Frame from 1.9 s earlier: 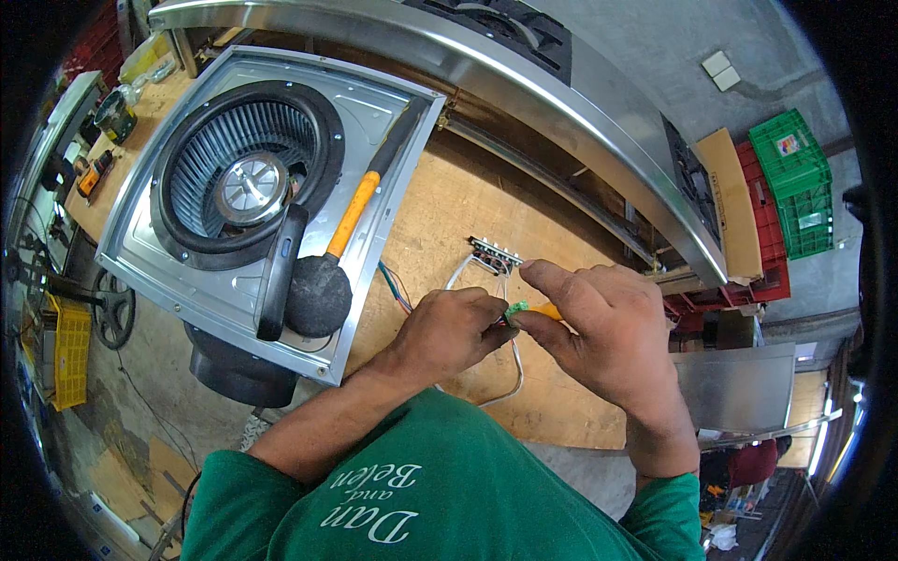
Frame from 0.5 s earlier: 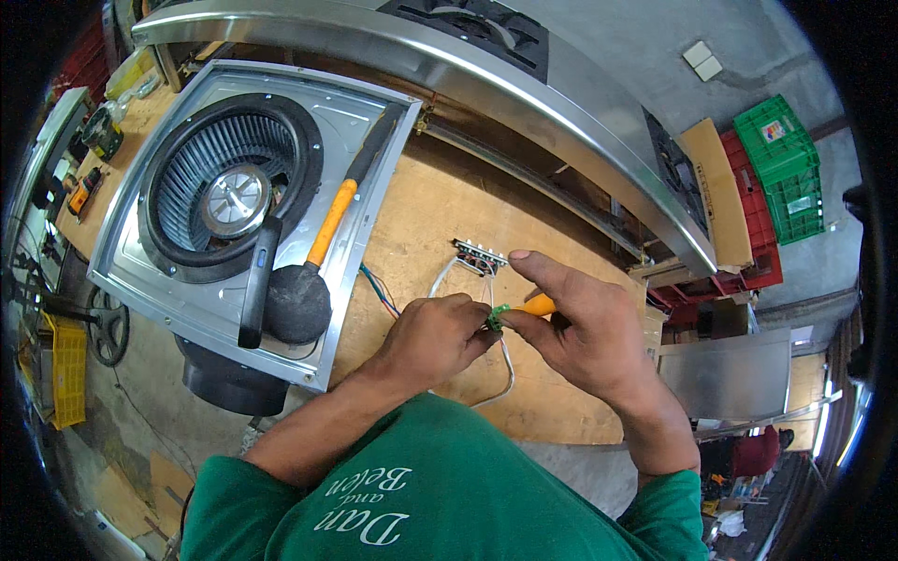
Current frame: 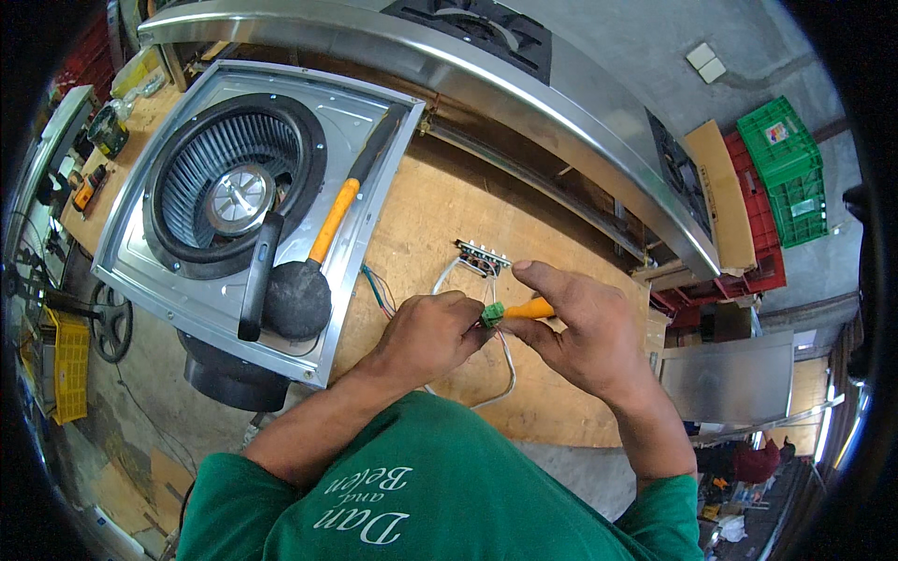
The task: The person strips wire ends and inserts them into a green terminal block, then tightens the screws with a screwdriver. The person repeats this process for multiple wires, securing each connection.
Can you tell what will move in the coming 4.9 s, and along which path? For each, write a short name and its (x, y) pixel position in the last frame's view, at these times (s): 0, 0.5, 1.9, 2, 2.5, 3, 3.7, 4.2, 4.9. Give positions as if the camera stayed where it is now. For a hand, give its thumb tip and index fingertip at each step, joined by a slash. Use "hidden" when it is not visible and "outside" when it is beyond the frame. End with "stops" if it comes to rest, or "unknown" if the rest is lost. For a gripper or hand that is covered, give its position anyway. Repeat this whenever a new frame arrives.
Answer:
orange-handled screwdriver: (532, 309) (541, 312) (552, 316) (607, 303) (521, 362) (530, 338) (503, 363) (511, 357) (511, 365)
green terminal block: (492, 314) (498, 321) (498, 321) (504, 309) (505, 303) (527, 296) (511, 310) (500, 320) (508, 316)
multicolored fan wire bundle: (380, 292) (383, 289) (380, 290) (378, 287) (383, 286) (389, 284) (397, 279) (380, 295) (384, 291)
left hand: (485, 337)/(478, 318) (493, 339)/(481, 326) (494, 337)/(483, 315) (498, 333)/(489, 305) (487, 330)/(496, 290) (489, 337)/(489, 300) (500, 324)/(508, 313) (495, 332)/(501, 307) (496, 336)/(492, 307)
right hand: (523, 323)/(511, 263) (528, 330)/(517, 275) (546, 323)/(550, 292) (574, 313)/(583, 277) (501, 310)/(496, 300) (525, 290)/(512, 287) (492, 311)/(487, 301) (512, 301)/(492, 301) (515, 300)/(501, 295)

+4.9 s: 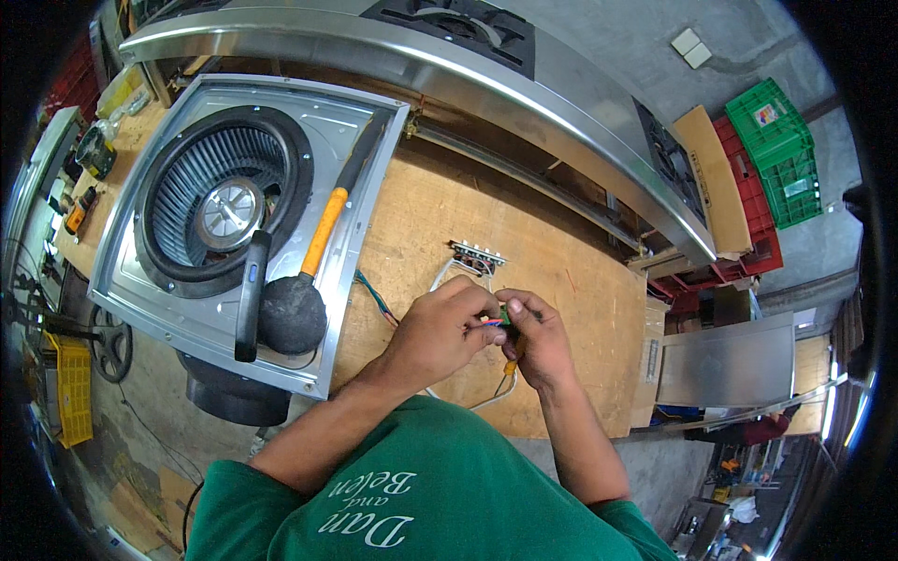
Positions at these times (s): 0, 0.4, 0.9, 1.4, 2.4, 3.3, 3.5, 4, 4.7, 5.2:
orange-handled screwdriver: (511, 365) (538, 341) (539, 331) (549, 342) (516, 363) (542, 355) (541, 355) (552, 334) (530, 353) (571, 333)
green terminal block: (505, 316) (527, 303) (510, 311) (517, 332) (508, 319) (525, 320) (523, 321) (517, 318) (502, 337) (494, 339)
multicolored fan wire bundle: (379, 299) (383, 291) (376, 289) (381, 306) (396, 289) (392, 289) (389, 290) (386, 295) (383, 299) (382, 304)
left hand: (494, 337)/(488, 308) (481, 329)/(476, 316) (458, 296)/(457, 293) (476, 342)/(472, 345) (504, 336)/(498, 326) (505, 332)/(503, 322) (503, 331)/(503, 324) (502, 333)/(500, 322) (497, 364)/(498, 330) (484, 353)/(481, 337)
right hand: (511, 300)/(497, 295) (537, 290)/(524, 284) (504, 319)/(508, 299) (516, 339)/(515, 322) (510, 310)/(503, 306) (533, 309)/(527, 306) (529, 311)/(525, 307) (521, 317)/(521, 304) (494, 348)/(501, 317) (563, 338)/(566, 294)

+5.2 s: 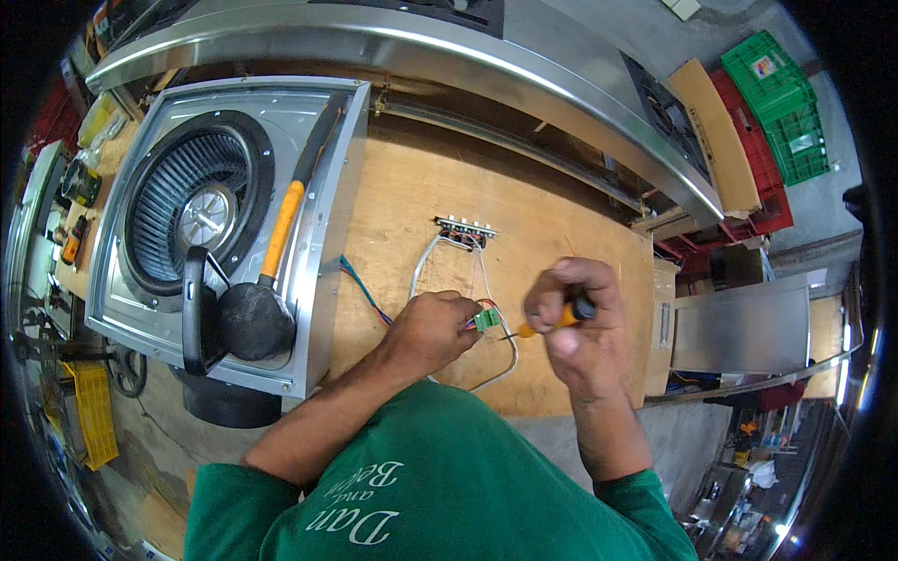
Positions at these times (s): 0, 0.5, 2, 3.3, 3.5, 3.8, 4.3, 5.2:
orange-handled screwdriver: (557, 317) (519, 304) (494, 316) (481, 318) (489, 316) (494, 316) (491, 321) (609, 291)
green terminal block: (487, 320) (484, 317) (475, 312) (467, 311) (469, 311) (469, 307) (467, 312) (462, 299)
left hand: (476, 335)/(473, 318) (477, 333)/(467, 317) (464, 327)/(460, 313) (463, 319)/(457, 311) (460, 323)/(459, 309) (462, 322)/(459, 311) (462, 324)/(461, 309) (462, 321)/(457, 290)
right hand: (549, 323)/(549, 273) (505, 307)/(500, 281) (494, 326)/(474, 270) (484, 331)/(473, 305) (489, 326)/(478, 294) (498, 331)/(478, 298) (492, 336)/(472, 299) (588, 295)/(597, 274)

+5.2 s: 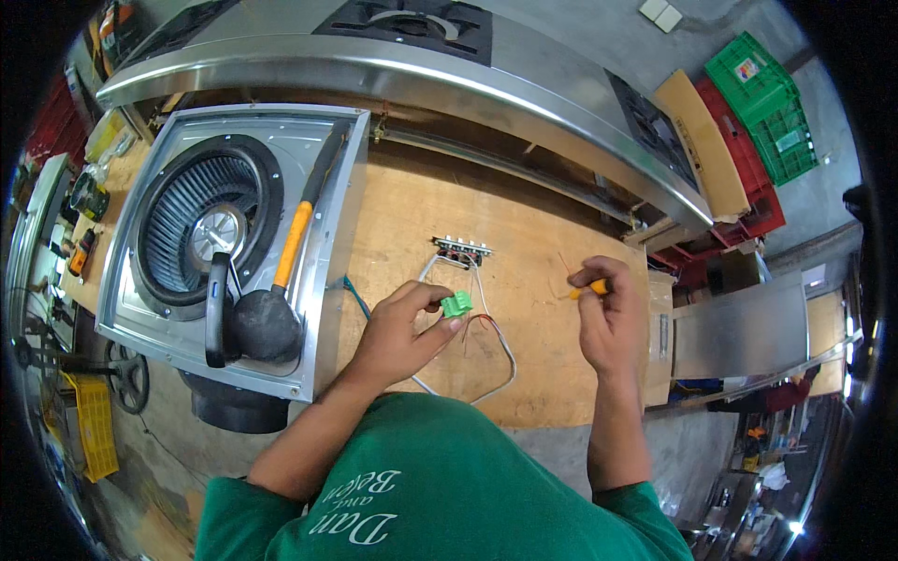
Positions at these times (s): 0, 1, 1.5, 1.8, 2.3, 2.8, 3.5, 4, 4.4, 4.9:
orange-handled screwdriver: (592, 289) (534, 319) (519, 326) (526, 324) (543, 320) (547, 305) (541, 308) (540, 309) (551, 331) (537, 339)
green terminal block: (456, 304) hidden hidden hidden hidden hidden (393, 298) (375, 299) (404, 321) (388, 267)
multicolored fan wire bundle: (358, 299) (469, 315) (469, 315) (469, 315) (469, 315) (377, 321) (433, 315) (442, 337) (445, 297) (427, 303)
grey cable with thin wire ends: (511, 370) (511, 370) (523, 369) (536, 369) (573, 378) (524, 385) (512, 389) (515, 390) (525, 394) (517, 405)
left hand: (456, 325)/(451, 296) (426, 396)/(426, 374) (427, 383)/(419, 360) (438, 332)/(424, 313) (437, 316)/(436, 298) (413, 396)/(406, 367) (407, 323)/(402, 299) (375, 327)/(392, 295) (430, 333)/(421, 315) (427, 253)/(416, 243)
right hand: (573, 294)/(580, 273) (544, 437)/(498, 421) (467, 315)/(466, 310) (482, 306)/(481, 303) (512, 317)/(506, 315) (531, 303)/(528, 297) (529, 306)/(523, 301) (522, 307)/(519, 302) (534, 295)/(528, 292) (520, 306)/(516, 302)

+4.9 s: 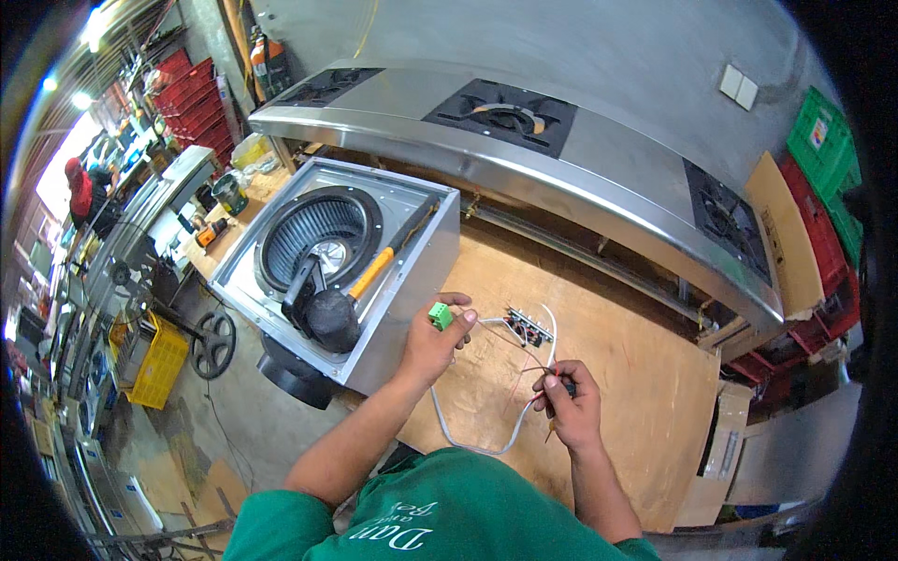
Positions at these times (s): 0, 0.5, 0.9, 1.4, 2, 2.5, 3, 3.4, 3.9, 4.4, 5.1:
orange-handled screwdriver: (557, 412) (582, 394) (525, 369) (554, 350) (544, 350) (537, 362) (549, 372) (545, 413) (539, 422) (504, 355) (504, 359)
green terminal block: (441, 316) (443, 328) (471, 335) (499, 355) (493, 365) (479, 373) (493, 373) (492, 393) (491, 403) (497, 409) (500, 408)
multicolored fan wire bundle: (433, 327) (416, 325) (401, 323) (398, 320) (383, 326) (376, 319) (385, 316) (404, 329) (405, 332) stops
grey cable with thin wire ends: (498, 450) (498, 449) (493, 434) (490, 395) (478, 405) (471, 401) (502, 385) (461, 310) stops
left hand: (473, 311)/(470, 304) (479, 329)/(480, 331) (503, 344)/(487, 319) (505, 368)/(498, 342) (498, 385)/(493, 353) (482, 396)/(483, 363) (493, 395)/(498, 364) (501, 409)/(509, 390) (509, 410)/(503, 403) (502, 414)/(500, 409) (502, 415)/(505, 405)
right hand: (547, 378)/(546, 374) (564, 384)/(559, 368) (503, 350)/(497, 341) (520, 346)/(519, 334) (513, 360)/(524, 363) (510, 375)/(520, 376) (521, 372)/(531, 379) (521, 387)/(529, 385) (537, 377)/(537, 369) (482, 363)/(482, 339) (500, 378)/(488, 339)

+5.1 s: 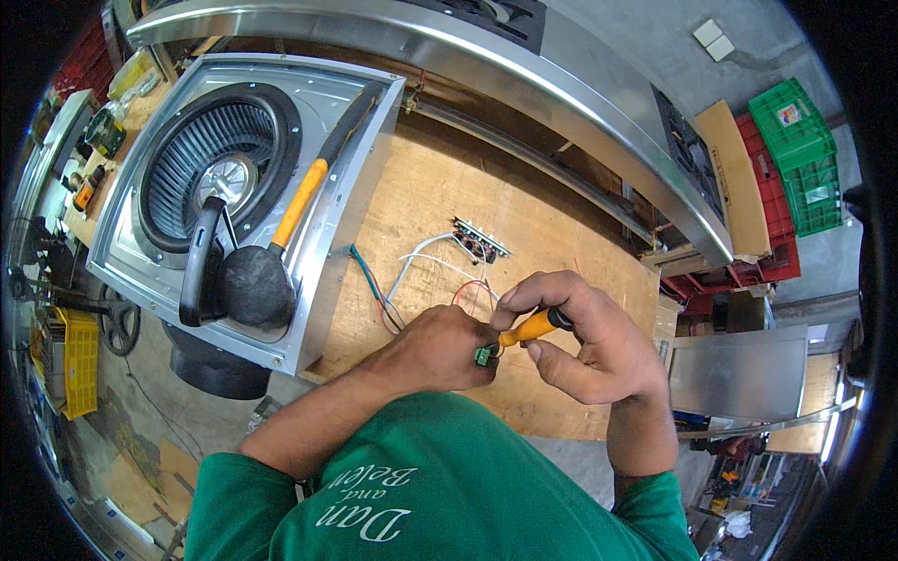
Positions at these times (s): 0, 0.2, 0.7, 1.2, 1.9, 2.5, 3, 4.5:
orange-handled screwdriver: (533, 327) (532, 325) (525, 327) (533, 333) (533, 320) (528, 305) (530, 321) hidden
green terminal block: (483, 355) (481, 350) (483, 358) (484, 350) (488, 348) (486, 354) (478, 345) (444, 297)
multicolored fan wire bundle: (375, 288) (374, 288) (374, 289) (374, 289) (374, 288) (374, 289) (371, 284) (362, 264)
left hand: (488, 364)/(487, 350) (487, 363)/(483, 348) (486, 369)/(486, 354) (488, 359)/(484, 342) (490, 357)/(488, 337) (487, 361)/(478, 346) (480, 352)/(473, 340) (455, 314)/(450, 271)
right hand: (526, 348)/(513, 302) (523, 349)/(507, 291) (489, 359)/(495, 282) (510, 349)/(504, 272) (512, 332)/(499, 263) (508, 320)/(507, 272) (508, 328)/(512, 287) (441, 339)/(435, 316)

